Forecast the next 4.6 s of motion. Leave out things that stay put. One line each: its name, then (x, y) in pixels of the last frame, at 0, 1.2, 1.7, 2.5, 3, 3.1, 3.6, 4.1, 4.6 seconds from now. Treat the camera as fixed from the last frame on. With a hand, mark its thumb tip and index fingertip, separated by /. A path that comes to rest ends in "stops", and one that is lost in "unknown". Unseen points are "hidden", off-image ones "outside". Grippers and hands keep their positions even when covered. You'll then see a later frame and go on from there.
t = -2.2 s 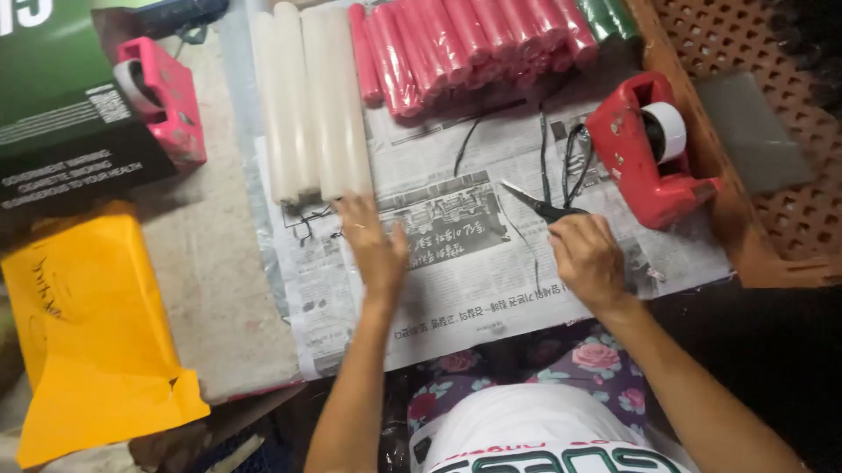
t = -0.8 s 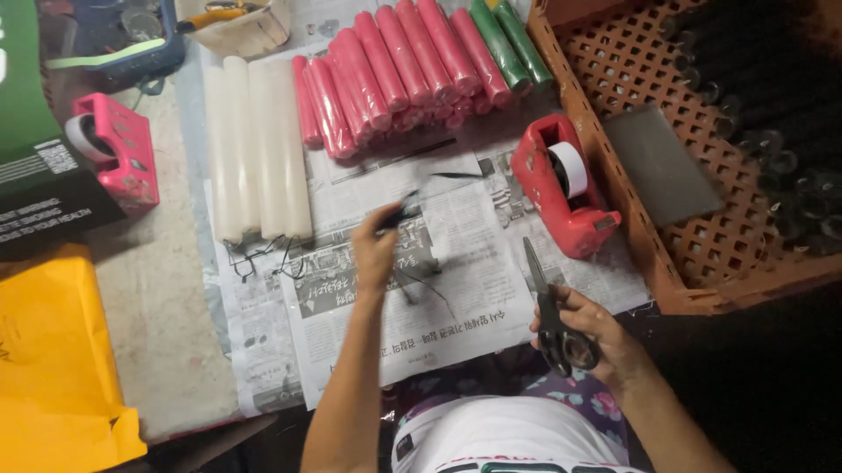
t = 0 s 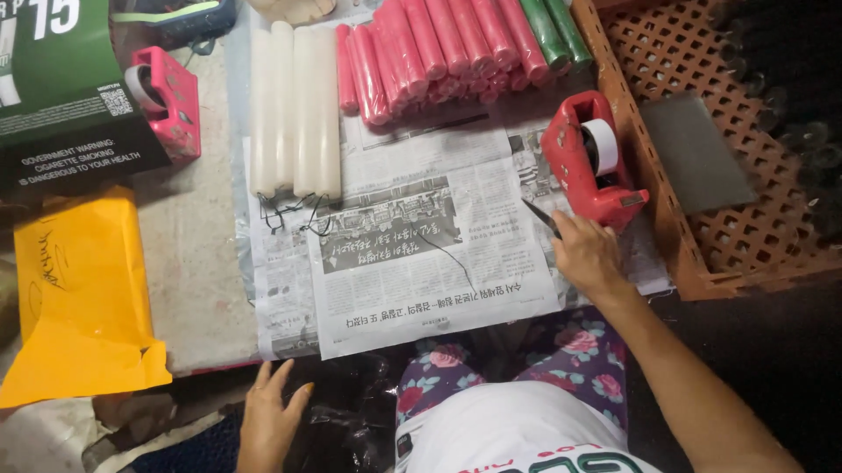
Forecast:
black-handled scissors: (546, 221) (569, 252) stops
black candle: hidden hidden hidden (519, 169) (451, 235) (439, 232) (487, 165) stops
thin black wick string: (450, 256) (450, 256) (450, 256) hidden hidden hidden (443, 259) (373, 272) (335, 278)
left hand: (308, 387)/(290, 360) (520, 217)/(513, 189) (323, 321)/(329, 307) (524, 202)/(507, 123) (421, 238)/(462, 238) (411, 238)/(442, 234) (409, 260)/(401, 241) (374, 293)/(353, 256) (325, 264)/(304, 238)
right hand: (554, 243)/(555, 212) (668, 200)/(696, 165) (811, 166)/(822, 128) (494, 157)/(503, 135) (696, 115)/(702, 108) (694, 153)/(734, 134) (704, 163)/(704, 159) (697, 166)/(712, 159) (734, 179)/(748, 161)

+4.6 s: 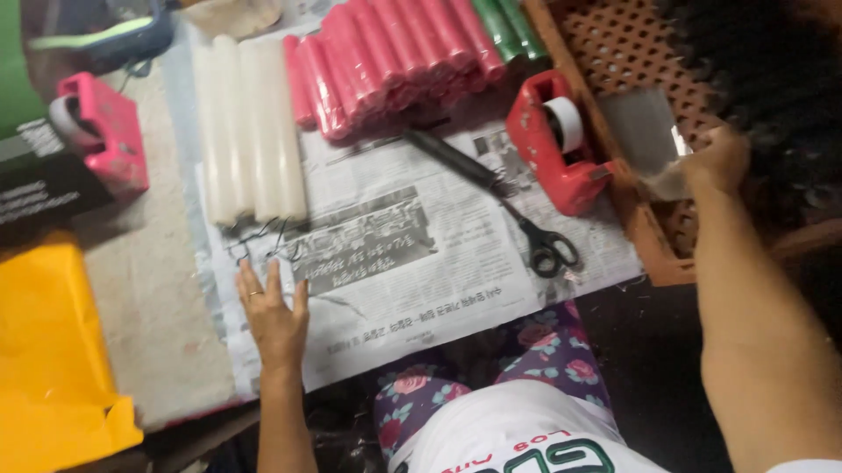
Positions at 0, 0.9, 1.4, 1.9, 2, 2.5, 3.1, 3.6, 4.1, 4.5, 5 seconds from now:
black candle: (454, 160) (454, 160) (454, 160) (459, 146) (456, 143) (478, 156) (456, 177) (428, 194) (392, 245) (394, 247) (401, 238)
clear plastic wrapping sheet: (671, 164) (646, 110) (395, 207) (385, 203) (382, 212) (397, 234) (404, 250) (400, 229) (378, 256) (382, 258) (393, 238)
left hand: (300, 284)/(275, 259) (395, 232)/(372, 195) (387, 221)/(382, 213) (363, 212)/(347, 174) (367, 212)/(363, 186) (455, 318)/(418, 262) (391, 270)/(391, 273) (385, 258)/(381, 247) (388, 266)/(395, 272) (383, 262)/(391, 272) (388, 242)/(378, 243)
right hand: (689, 154)/(699, 137) (653, 91)/(648, 83) (410, 196)/(397, 186) (459, 166)/(460, 129) (461, 161)/(460, 130) (483, 153)/(466, 164) (463, 170)/(445, 189) (426, 213)/(413, 187) (395, 255)/(376, 235) (398, 246)/(382, 233) (389, 228)/(383, 226)

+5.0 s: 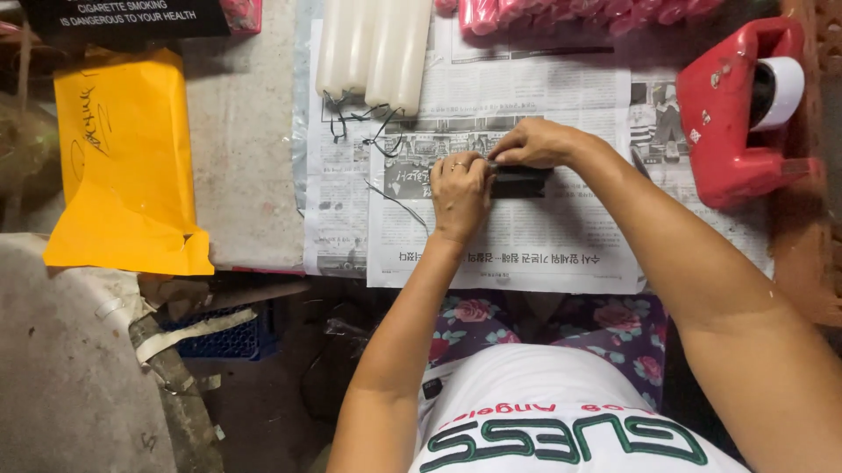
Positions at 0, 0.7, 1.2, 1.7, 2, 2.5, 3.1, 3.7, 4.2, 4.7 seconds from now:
black candle: (497, 177) (486, 166) (493, 178) (474, 179) (473, 180) (481, 182) (483, 177) (498, 170) (499, 166) (509, 168)
clear plastic wrapping sheet: (497, 175) (487, 179) (499, 182) (477, 191) (477, 189) (481, 191) (480, 175) (498, 171) (501, 168) (505, 169)
left hand: (492, 177)/(484, 175) (394, 189)/(399, 182) (469, 184)/(470, 177) (459, 204)/(466, 208) (460, 204)/(466, 207) (463, 203)/(468, 206) (467, 182)/(463, 190) (481, 178)/(478, 159) stops
right hand: (497, 163)/(489, 158) (531, 168)/(526, 148) (531, 179)/(529, 155) (495, 190)/(481, 165) (493, 190)/(479, 168) (488, 189)/(477, 169) (481, 176)/(477, 164) (518, 172)/(515, 154) (841, 174)/(833, 167) (797, 153)/(797, 150)

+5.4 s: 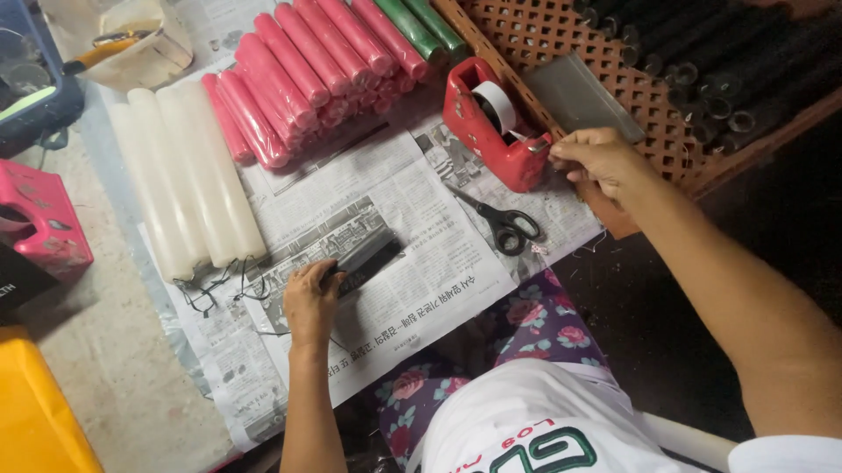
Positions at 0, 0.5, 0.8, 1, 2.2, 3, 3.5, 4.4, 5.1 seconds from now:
black candle: (358, 258) (359, 260) (353, 256) (357, 252) (342, 264) (358, 277) (361, 266) (381, 256) (382, 256)
clear plastic wrapping sheet: (362, 258) (362, 260) (356, 256) (359, 251) (342, 264) (358, 277) (361, 266) (381, 256) (382, 256)
piece of clear tape: (539, 146) (511, 187) (495, 209) (383, 259) hidden hidden hidden hidden hidden
left hand: (342, 277)/(334, 267) (345, 274)/(336, 263) (341, 269)/(333, 258) (338, 264)/(335, 256) (336, 264)/(332, 256) (353, 263)/(334, 246) (352, 261)/(349, 261) (372, 278)/(363, 255) (368, 277)/(364, 260)
right hand: (554, 148)/(556, 150) (541, 188)/(541, 188) (498, 211)/(495, 208) (389, 263)/(383, 250) (359, 269)/(342, 250) (375, 280)/(360, 263) (372, 273)/(368, 263) (402, 257)/(391, 240) (416, 255)/(402, 233)

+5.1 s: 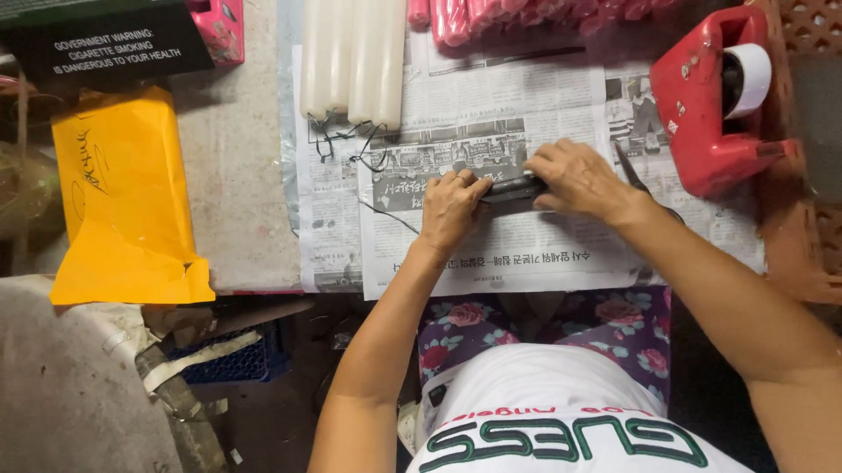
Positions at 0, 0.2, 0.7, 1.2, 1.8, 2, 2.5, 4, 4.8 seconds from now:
black candle: (507, 191) (506, 191) (521, 179) (520, 163) (519, 164) (519, 154) (519, 160) (532, 134) (537, 145)
clear plastic wrapping sheet: (507, 191) (506, 191) (521, 179) (520, 163) (519, 164) (519, 154) (519, 160) (532, 134) (538, 140)
piece of clear tape: hidden hidden hidden hidden (757, 167) (668, 207) (507, 164) hidden hidden
left hand: (481, 204)/(489, 185) (479, 201)/(489, 183) (495, 200)/(506, 172) (485, 181)/(502, 154) (485, 179)/(501, 155) (487, 185)/(497, 159) (492, 183)/(505, 172) (533, 183)/(515, 141) (550, 158)/(536, 116)
right hand: (539, 207)/(538, 178) (533, 199)/(529, 180) (543, 185)/(539, 163) (778, 137)/(776, 136) (760, 170)/(759, 173) (685, 204)/(681, 204) (516, 157)/(523, 169) (527, 140)/(538, 138) (698, 112)/(715, 98)

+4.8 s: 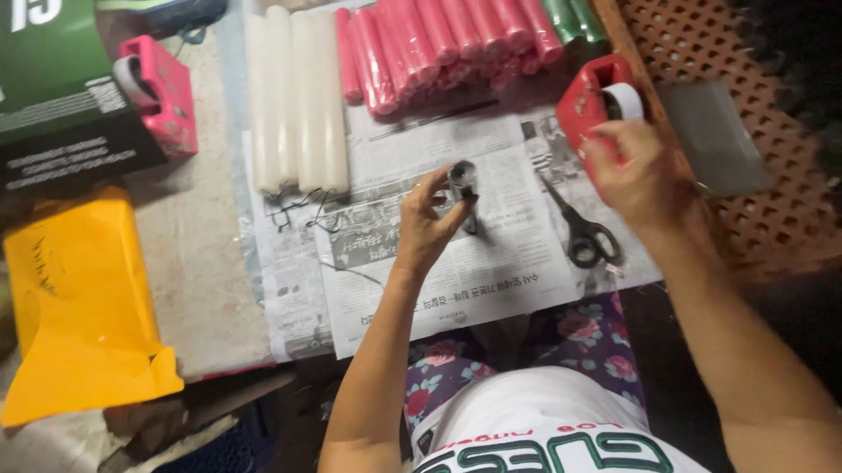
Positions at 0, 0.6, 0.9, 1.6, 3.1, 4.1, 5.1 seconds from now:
black candle: (464, 191) (473, 191) (473, 190) (464, 187) (494, 193) (473, 197) (471, 180)
clear plastic wrapping sheet: (464, 187) (472, 186) (472, 184) (463, 180) (494, 193) (471, 191) (471, 174)
piece of clear tape: hidden (643, 142) (664, 183) (476, 168) hidden hidden hidden
piece of clear tape: hidden hidden hidden hidden hidden (651, 143) (590, 194)
left hand: (477, 200)/(459, 167) (482, 199)/(470, 165) (481, 197)/(469, 165) (471, 192)/(458, 159) (503, 215)/(492, 166) (483, 197)/(462, 168) (483, 186)/(456, 150)
right hand: (589, 144)/(598, 132) (657, 132)/(658, 141) (669, 187)/(665, 188) (492, 164)/(478, 170) (483, 166)/(478, 148) (667, 141)/(664, 140) (607, 191)/(600, 186)

